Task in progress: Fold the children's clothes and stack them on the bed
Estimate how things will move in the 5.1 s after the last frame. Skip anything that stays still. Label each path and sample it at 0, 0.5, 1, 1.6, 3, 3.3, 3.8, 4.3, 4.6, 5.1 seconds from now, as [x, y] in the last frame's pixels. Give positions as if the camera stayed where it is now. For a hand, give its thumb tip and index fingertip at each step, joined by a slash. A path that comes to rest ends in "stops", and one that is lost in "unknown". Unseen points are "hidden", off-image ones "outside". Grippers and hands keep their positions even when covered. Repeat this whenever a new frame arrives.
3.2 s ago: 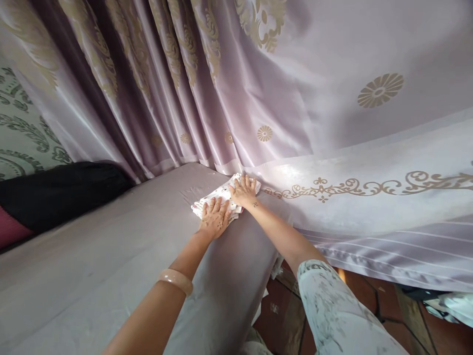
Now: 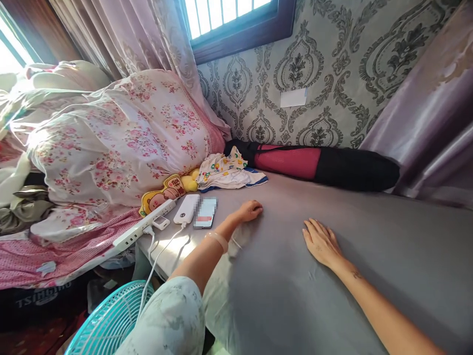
child's shirt with colorful letters: [225, 164] [225, 164] [225, 164] [223, 164] [281, 208] [292, 208] [312, 216] [335, 223] [360, 235] [315, 246]
left hand: [261, 209]/[262, 209] [217, 180]/[220, 179] unknown
right hand: [305, 230]/[304, 222] [306, 231]/[304, 222] [306, 231]/[304, 222] [306, 230]/[304, 222] [325, 260]/[318, 252] [320, 248]/[318, 245] [369, 234]/[365, 234] [413, 205]/[407, 206] outside [398, 232]/[396, 239]

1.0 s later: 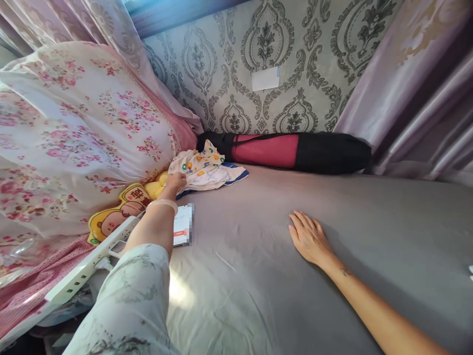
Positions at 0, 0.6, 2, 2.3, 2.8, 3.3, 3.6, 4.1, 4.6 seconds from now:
child's shirt with colorful letters: [198, 161] [198, 162] [265, 203] [277, 202] [296, 207] [319, 213] [346, 225] [302, 239] [310, 233]
right hand: [293, 227]/[289, 216] [293, 226]/[289, 216] [315, 258]/[307, 250] [310, 249]/[307, 245] [356, 225]/[352, 225] [404, 195]/[397, 195] outside [391, 227]/[388, 233] [396, 209]/[385, 209]

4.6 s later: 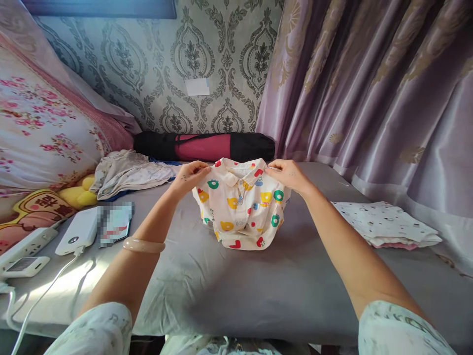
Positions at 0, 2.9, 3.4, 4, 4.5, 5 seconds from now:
child's shirt with colorful letters: [242, 205] [235, 162] [236, 147] [220, 172] [226, 235] [230, 234]
left hand: [213, 170]/[211, 172] [196, 109]/[192, 111] [187, 97]/[189, 97] [83, 87]/[93, 77] [171, 128]/[171, 130] [206, 175]/[206, 178]
right hand: [265, 169]/[264, 171] [276, 103]/[277, 109] [283, 101]/[279, 105] [328, 103]/[313, 100] [275, 133]/[274, 134] [254, 176]/[254, 178]

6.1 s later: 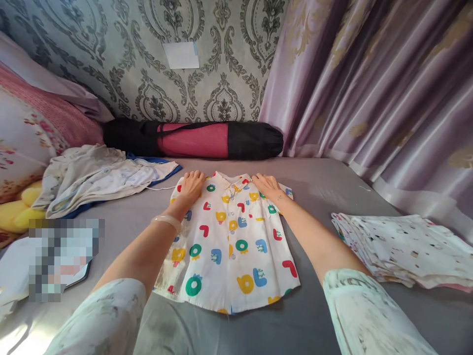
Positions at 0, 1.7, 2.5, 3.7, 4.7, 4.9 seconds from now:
child's shirt with colorful letters: [231, 240] [229, 237] [230, 240] [228, 231] [226, 229] [225, 227]
right hand: [257, 182]/[253, 182] [259, 178]/[256, 181] [247, 177]/[246, 176] [252, 187]/[254, 179] [278, 231]/[282, 234] [279, 233]/[281, 235]

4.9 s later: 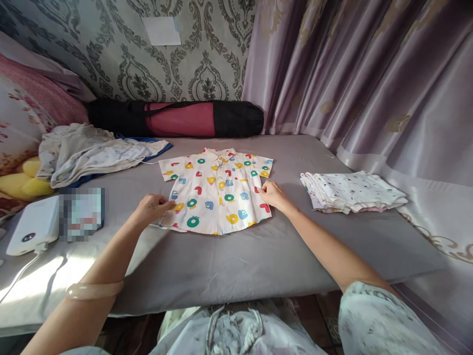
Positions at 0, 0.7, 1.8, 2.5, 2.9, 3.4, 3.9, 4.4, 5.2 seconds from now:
right hand: [260, 189]/[261, 192] [262, 197]/[258, 192] [231, 207]/[227, 193] [247, 186]/[250, 176] [263, 181]/[261, 184] [261, 188]/[264, 192] [263, 191]/[263, 195] [260, 194]/[259, 194] [253, 202]/[246, 194]

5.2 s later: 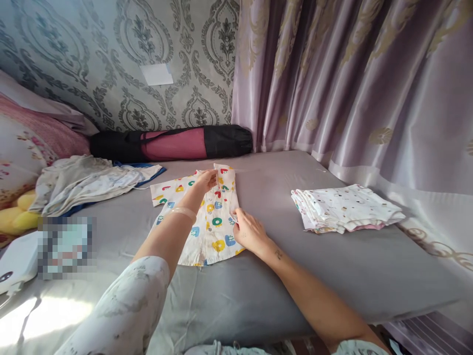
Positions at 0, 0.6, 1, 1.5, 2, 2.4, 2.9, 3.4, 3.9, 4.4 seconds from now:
left hand: [220, 170]/[217, 171] [211, 177]/[211, 179] [214, 183]/[213, 177] [214, 190]/[213, 183] [217, 192]/[212, 180] [217, 192]/[212, 182] [212, 189]/[211, 183] [212, 191]/[212, 185] [202, 190]/[205, 186] [203, 191]/[205, 187]
right hand: [240, 225]/[233, 216] [229, 237]/[224, 231] [228, 217]/[228, 206] [223, 225]/[227, 209] [218, 191]/[221, 185] [221, 181]/[225, 176] [218, 180]/[222, 172] [215, 178]/[219, 171] [202, 184]/[200, 176] [207, 175]/[203, 169]

